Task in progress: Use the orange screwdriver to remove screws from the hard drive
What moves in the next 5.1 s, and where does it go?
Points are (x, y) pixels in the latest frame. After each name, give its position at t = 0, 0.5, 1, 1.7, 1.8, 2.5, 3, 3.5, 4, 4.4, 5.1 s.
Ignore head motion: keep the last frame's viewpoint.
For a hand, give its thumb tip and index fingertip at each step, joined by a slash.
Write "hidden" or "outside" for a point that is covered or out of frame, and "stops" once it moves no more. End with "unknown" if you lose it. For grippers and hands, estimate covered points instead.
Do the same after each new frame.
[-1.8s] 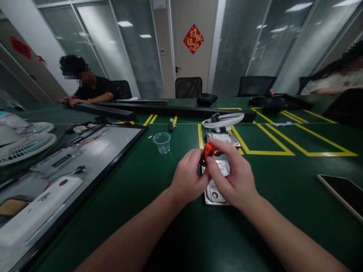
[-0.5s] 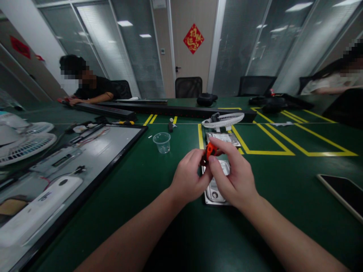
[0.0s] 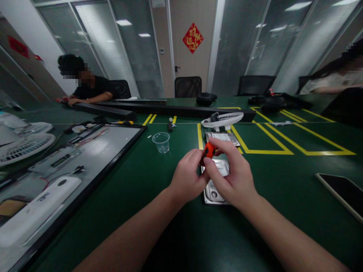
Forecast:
left hand: (209, 164)/(208, 164) (209, 164)/(207, 158) (210, 163)/(209, 160) (211, 165)/(211, 163) (211, 165)/(211, 162) (210, 162)/(208, 165) (209, 163)/(210, 160) (209, 163)/(209, 159) (208, 163)/(207, 158) (209, 164)/(206, 155) (208, 163)/(207, 159)

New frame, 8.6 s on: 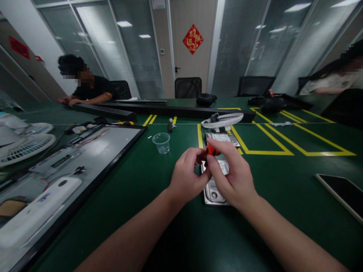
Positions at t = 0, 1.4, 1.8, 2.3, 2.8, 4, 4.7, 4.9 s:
right hand: (211, 160)/(206, 141) (213, 161)/(206, 140) (213, 159)/(208, 139) (214, 159)/(208, 140) (212, 158)/(209, 138) (216, 154)/(212, 135) (213, 155)/(212, 135) (217, 153)/(213, 135)

